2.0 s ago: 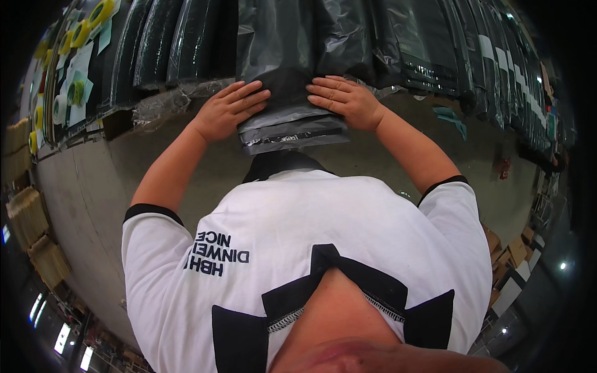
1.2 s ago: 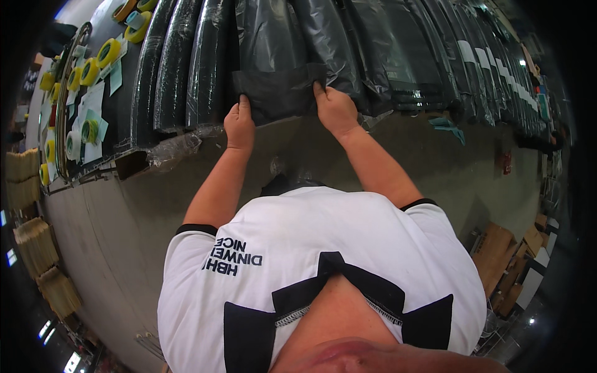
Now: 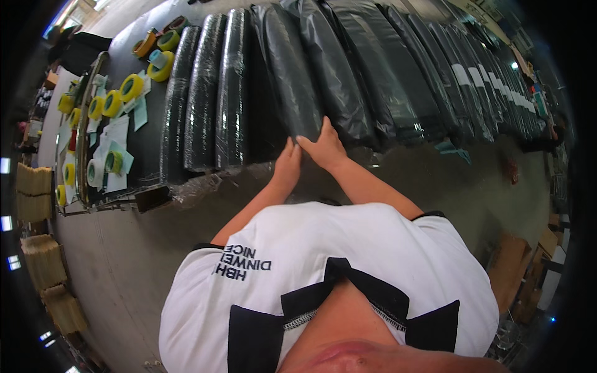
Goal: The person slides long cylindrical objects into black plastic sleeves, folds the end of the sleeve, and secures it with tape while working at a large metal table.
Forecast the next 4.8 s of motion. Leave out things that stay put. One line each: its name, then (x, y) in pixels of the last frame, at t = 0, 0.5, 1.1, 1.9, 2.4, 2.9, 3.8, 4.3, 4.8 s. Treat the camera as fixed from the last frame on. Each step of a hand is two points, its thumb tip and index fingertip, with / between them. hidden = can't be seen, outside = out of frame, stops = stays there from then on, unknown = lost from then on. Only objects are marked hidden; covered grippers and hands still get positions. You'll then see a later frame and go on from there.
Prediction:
black roll wrapped in clear film: (233, 86) (240, 76) (224, 102) (444, 116) (456, 163) (447, 164) (450, 144) (440, 147) (321, 104)
black plastic sleeve: (386, 70) (386, 70) (386, 70) (386, 70) (383, 58) (389, 52) (392, 49) (412, 70) (273, 29)
left hand: (299, 146)/(295, 137) (266, 110)/(242, 81) (218, 112)/(224, 109) (405, 126)/(405, 98) (387, 112)/(387, 106) (396, 89)/(390, 86) (394, 97)/(384, 84) (407, 134)/(399, 115) (255, 74)/(237, 51)
right hand: (300, 140)/(329, 117) (299, 133)/(332, 106) (292, 152)/(302, 110) (459, 116)/(430, 104) (464, 224)/(460, 196) (465, 222)/(468, 192) (468, 194)/(454, 180) (442, 151)/(436, 131) (311, 95)/(319, 67)

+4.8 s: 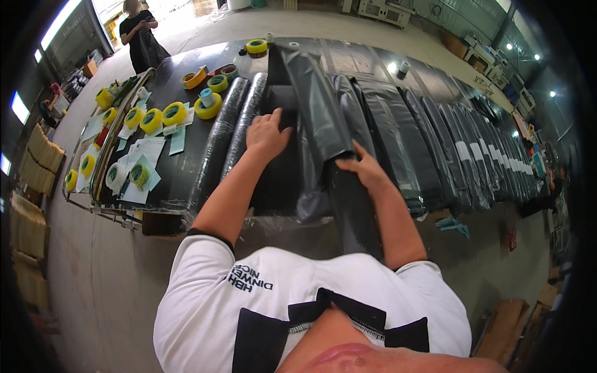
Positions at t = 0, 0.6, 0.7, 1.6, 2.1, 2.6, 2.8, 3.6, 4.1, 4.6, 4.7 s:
black roll wrapped in clear film: (345, 173) (292, 147) (288, 153) (279, 195) (290, 208) (294, 223) (298, 220) (301, 198) (289, 187) (286, 201) (286, 200)
black plastic sleeve: (315, 103) (297, 68) (286, 78) (273, 145) (281, 152) (283, 157) (281, 162) (291, 166) (281, 148) stops
left hand: (293, 138)/(282, 115) (244, 143)/(238, 125) (249, 142)/(239, 125) (278, 188)/(281, 197) (284, 207)/(287, 209) (284, 220)/(291, 220) (285, 219)/(296, 223) (211, 81)/(229, 82) (277, 142)/(279, 146) (268, 227)/(268, 224) (267, 227)/(265, 219)
right hand: (338, 164)/(346, 142) (284, 156)/(317, 129) (278, 162)/(310, 136) (273, 202)/(300, 189) (285, 221)/(307, 202) (283, 236)/(312, 214) (293, 231)/(314, 210) (334, 288)/(349, 258) (286, 201)/(306, 184) (278, 261)/(302, 247) (275, 254)/(298, 245)

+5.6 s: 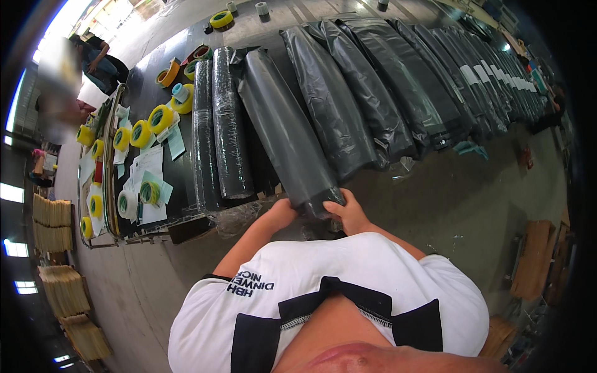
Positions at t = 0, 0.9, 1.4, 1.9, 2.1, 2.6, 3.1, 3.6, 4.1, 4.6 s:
black roll wrapped in clear film: (294, 154) (308, 154) (319, 154) (327, 162) (330, 161) (306, 136) (309, 150) hidden hidden hidden
black plastic sleeve: (285, 133) (296, 138) (305, 132) (311, 136) (315, 137) (300, 123) (305, 139) (307, 130) (300, 125) (288, 135)
left hand: (300, 215)/(303, 211) (236, 60)/(222, 68) (254, 41)/(248, 49) (273, 65)/(266, 57) (277, 62)/(267, 55) (350, 182)/(345, 155) (338, 239)/(313, 207) (325, 219)/(322, 218) (318, 229)/(311, 227) (293, 192)/(292, 195)
right hand: (327, 203)/(330, 192) (368, 241)/(365, 226) (385, 262)/(379, 252) (395, 272)/(384, 266) (398, 269)/(388, 261) (360, 236)/(366, 224) (357, 239)/(355, 235) (347, 218)/(342, 212) (312, 185)/(312, 175) (362, 208)/(362, 207)

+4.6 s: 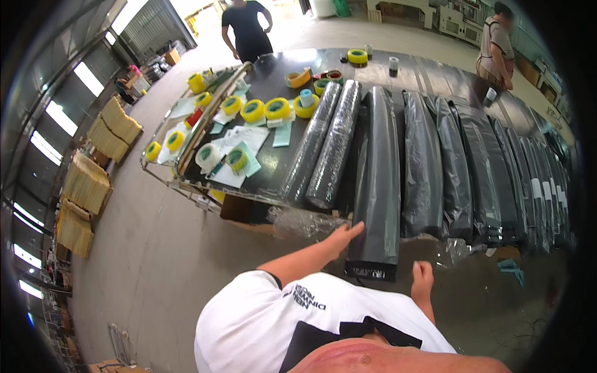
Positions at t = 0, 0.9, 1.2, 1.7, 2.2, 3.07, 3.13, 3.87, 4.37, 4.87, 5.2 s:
black plastic sleeve: (378, 179) (383, 178) (381, 176) (387, 174) (385, 175) (384, 199) (384, 199) (383, 204) (387, 180) (386, 168) (387, 165)
left hand: (363, 224)/(356, 229) (362, 228)/(363, 238) (370, 228)/(369, 235) (368, 225)/(367, 221) (352, 239)/(353, 245) (345, 274)/(345, 274) (345, 274)/(346, 274) (322, 280)/(328, 273) (351, 242)/(367, 239) (349, 240)/(357, 232) (351, 206)/(345, 219)
right hand: (408, 268)/(407, 268) (401, 241)/(393, 247) (394, 233)/(391, 238) (401, 238)/(406, 248) (403, 255)/(404, 255) (344, 270)/(348, 266) (345, 270)/(349, 267) (382, 317)/(382, 318) (410, 249)/(398, 238) (404, 249)/(397, 239) (407, 216)/(404, 227)

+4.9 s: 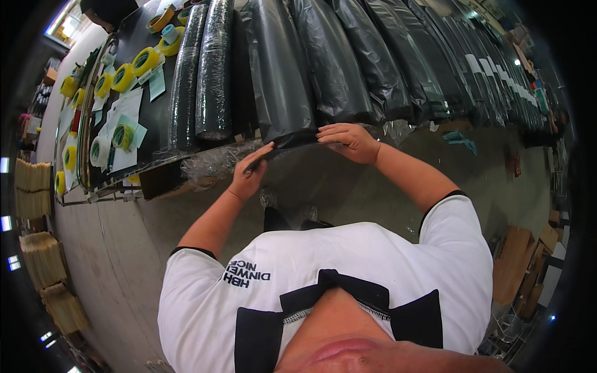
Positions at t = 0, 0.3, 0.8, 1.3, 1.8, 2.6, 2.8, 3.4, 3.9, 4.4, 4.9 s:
black plastic sleeve: (279, 67) (279, 64) (278, 59) (286, 43) (284, 46) (280, 49) stops
black roll wrapped in clear film: (215, 63) (215, 63) (215, 63) (215, 63) (225, 64) (336, 42) (437, 71) (486, 153) (465, 146) (473, 142) (471, 130)
black plastic sleeve: (410, 58) (410, 58) (410, 58) (410, 58) (410, 58) (410, 58) (410, 58) (402, 47) (392, 37) (403, 36) (412, 37)
left hand: (266, 163)/(271, 150) (251, 125)/(251, 141) (268, 124)/(262, 130) (286, 94)/(283, 90) (237, 73)/(216, 53) (332, 82)/(319, 49) (420, 120)/(407, 77) (429, 90)/(427, 76) (415, 82)/(412, 77) (437, 69)/(438, 64) (443, 82)/(453, 58)
right hand: (334, 149)/(321, 141) (323, 112)/(325, 124) (318, 115)/(321, 110) (292, 99)/(318, 82) (289, 116)/(300, 79) (347, 30)/(315, 41) (449, 105)/(425, 84) (486, 204)/(480, 187) (478, 203)/(480, 177) (498, 189)/(483, 179) (488, 170)/(474, 163)

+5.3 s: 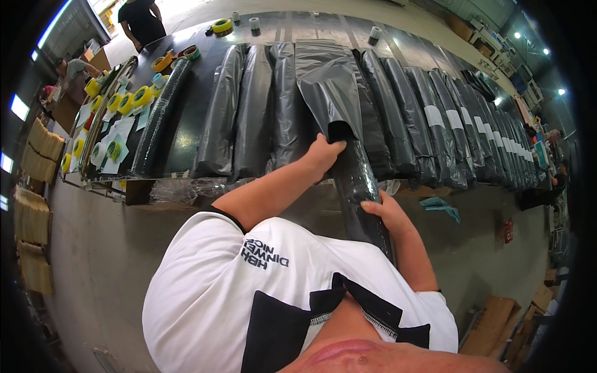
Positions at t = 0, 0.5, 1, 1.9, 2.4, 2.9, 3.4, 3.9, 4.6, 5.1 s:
black roll wrapped in clear film: (355, 179) (214, 133) (190, 162) (191, 163) (204, 159) (224, 152) (233, 158) (220, 160) hidden hidden
black plastic sleeve: (329, 93) (203, 60) (201, 102) (196, 141) (205, 146) (218, 138) (221, 134) (218, 143) (206, 134) (206, 146)
left hand: (342, 143)/(336, 140) (189, 70)/(205, 75) (186, 127)/(197, 132) (187, 200)/(191, 195) (194, 218)/(205, 211) (195, 64)/(205, 71) (203, 55)/(199, 48) (195, 182)/(189, 154) (194, 225)/(190, 227) (186, 222)/(186, 225)
right hand: (365, 204)/(360, 196) (198, 123)/(217, 118) (176, 154)/(207, 146) (181, 227)/(211, 211) (223, 239)/(239, 231) (235, 251)/(246, 244) (224, 253)/(235, 250) (219, 247)/(223, 243) (201, 201)/(205, 198) (201, 211)/(206, 206)

